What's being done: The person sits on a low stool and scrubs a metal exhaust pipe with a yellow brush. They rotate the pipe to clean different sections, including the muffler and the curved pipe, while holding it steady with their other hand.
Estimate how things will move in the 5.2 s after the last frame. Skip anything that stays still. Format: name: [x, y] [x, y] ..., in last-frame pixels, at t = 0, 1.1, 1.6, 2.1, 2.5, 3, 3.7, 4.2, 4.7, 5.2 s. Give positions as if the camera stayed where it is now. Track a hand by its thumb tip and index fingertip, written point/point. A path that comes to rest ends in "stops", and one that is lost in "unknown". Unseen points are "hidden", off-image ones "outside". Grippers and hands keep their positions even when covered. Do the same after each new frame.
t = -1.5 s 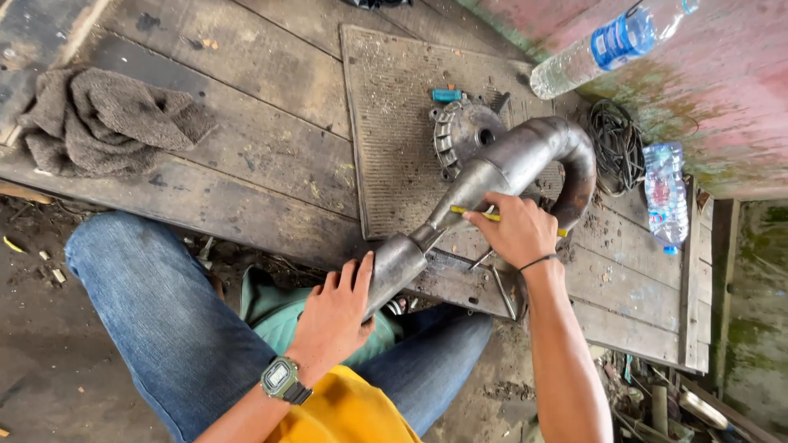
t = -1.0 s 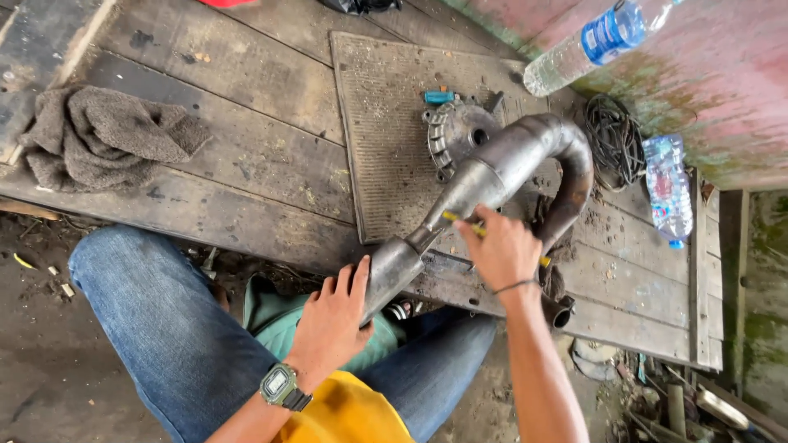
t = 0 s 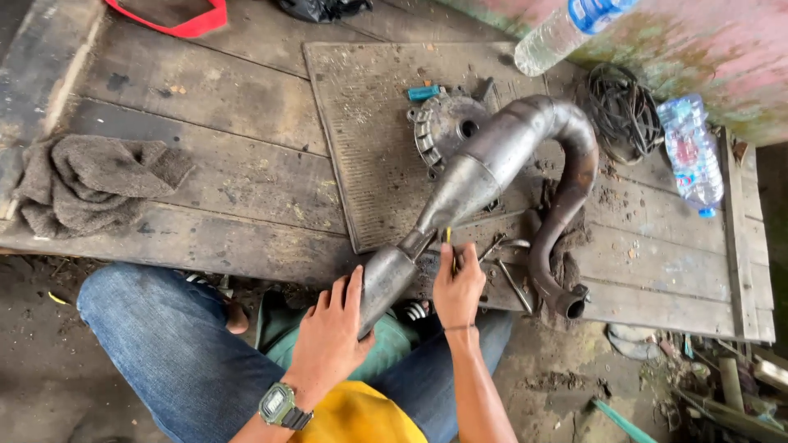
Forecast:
yellow brush: [449, 246] [440, 245] [446, 238] [434, 251] [435, 248] [444, 243] [435, 249] [447, 237] [433, 246] [443, 238]
right hand: [444, 247]/[447, 255] [436, 245]/[438, 254] [441, 238]/[443, 258] [432, 249]/[436, 269] [432, 245]/[434, 264] [437, 241]/[441, 260] [432, 248]/[434, 266] [441, 240]/[440, 256] [432, 242]/[434, 256] [432, 239]/[442, 252]

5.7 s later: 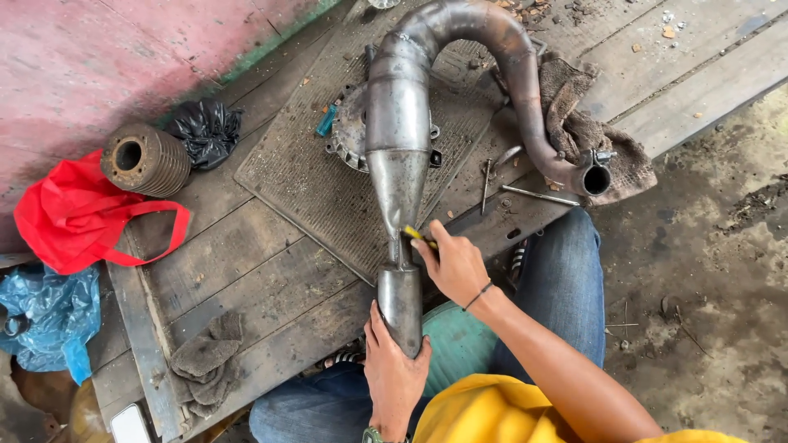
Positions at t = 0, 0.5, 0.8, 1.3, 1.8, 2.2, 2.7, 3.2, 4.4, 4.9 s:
yellow brush: [422, 239] [427, 229] [440, 254] [425, 229] [440, 208] [442, 194] [448, 180] [440, 199] [454, 160] [448, 181]
right hand: [415, 242]/[433, 246] [420, 233]/[438, 240] [433, 257]/[446, 263] [431, 240]/[422, 207] [437, 215]/[437, 185] [436, 197]/[438, 169] [440, 176]/[444, 151] [437, 195]/[437, 168] [448, 162]/[442, 136] [445, 180]/[440, 154]

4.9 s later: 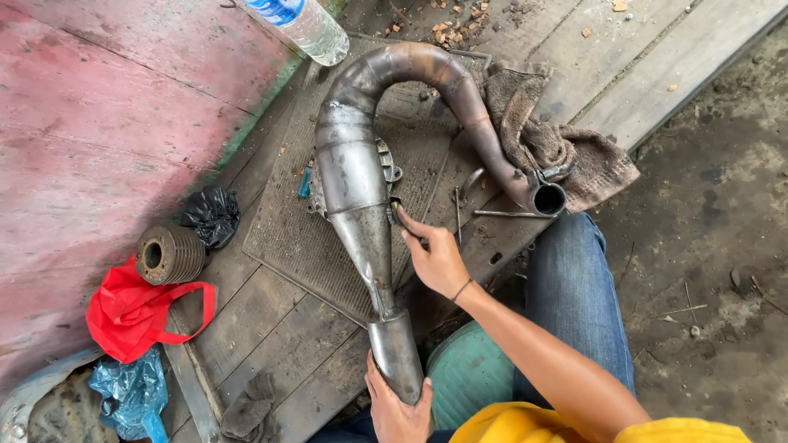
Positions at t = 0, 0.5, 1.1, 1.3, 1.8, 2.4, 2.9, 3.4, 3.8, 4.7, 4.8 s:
yellow brush: [408, 226] [409, 207] [408, 219] [408, 226] [404, 218] [411, 227] [401, 200] [403, 215] [408, 231] [398, 213] [400, 217]
right hand: [404, 228]/[396, 202] [401, 214]/[395, 189] [402, 220]/[395, 194] [405, 230]/[397, 203] [402, 220]/[392, 193] [406, 226]/[397, 200] [398, 208]/[389, 180] [399, 217]/[392, 191] [400, 229]/[390, 197] [394, 215]/[380, 188] [397, 219]/[379, 196]

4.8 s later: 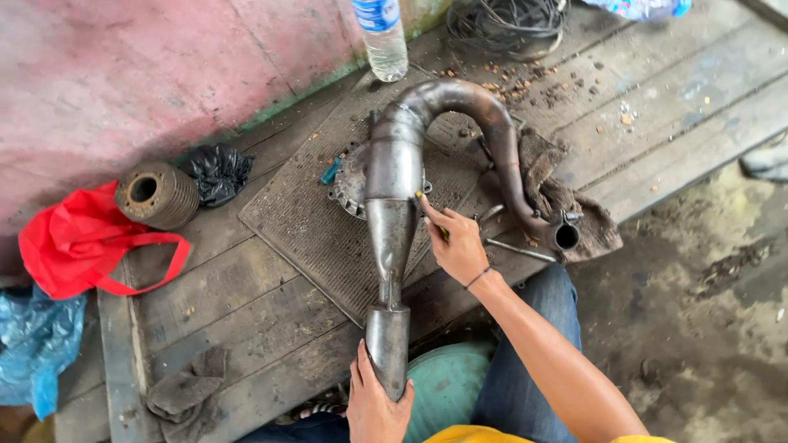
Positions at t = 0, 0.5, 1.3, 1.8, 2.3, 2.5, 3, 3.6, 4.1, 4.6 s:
yellow brush: [433, 220] [429, 204] [436, 238] [439, 223] [435, 250] [421, 261] [408, 250] [384, 280] [384, 294] [378, 304]
curved metal exhaust pipe: [394, 197] [394, 193] [388, 202] [382, 204] [381, 204] [379, 205] [378, 206] [375, 212] [372, 221] [373, 223]
right hand: [430, 222]/[421, 196] [423, 205]/[402, 195] [432, 242]/[414, 228] [437, 233]/[419, 218] [436, 245]/[414, 239] [429, 258]/[407, 252] [410, 261]/[393, 252] [389, 271]/[386, 274] [386, 292]/[381, 289] [386, 303]/[391, 298]

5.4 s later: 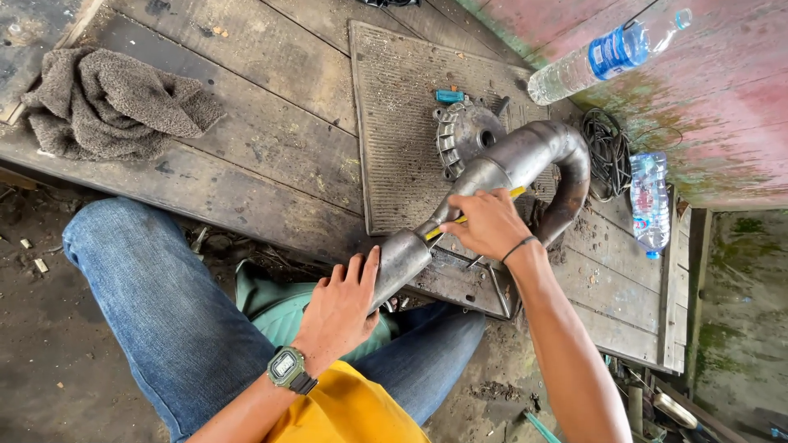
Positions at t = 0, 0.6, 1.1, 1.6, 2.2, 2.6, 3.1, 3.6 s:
yellow brush: [465, 218] [469, 214] [474, 210] [468, 209] [477, 211] [472, 221] [489, 225] [514, 219]
right hand: [446, 228]/[453, 217] [443, 225]/[450, 209] [443, 224]/[451, 212] [438, 225]/[446, 213] [449, 221]/[459, 208] [445, 225]/[454, 213] [464, 223]/[475, 213] [492, 206]/[509, 212]

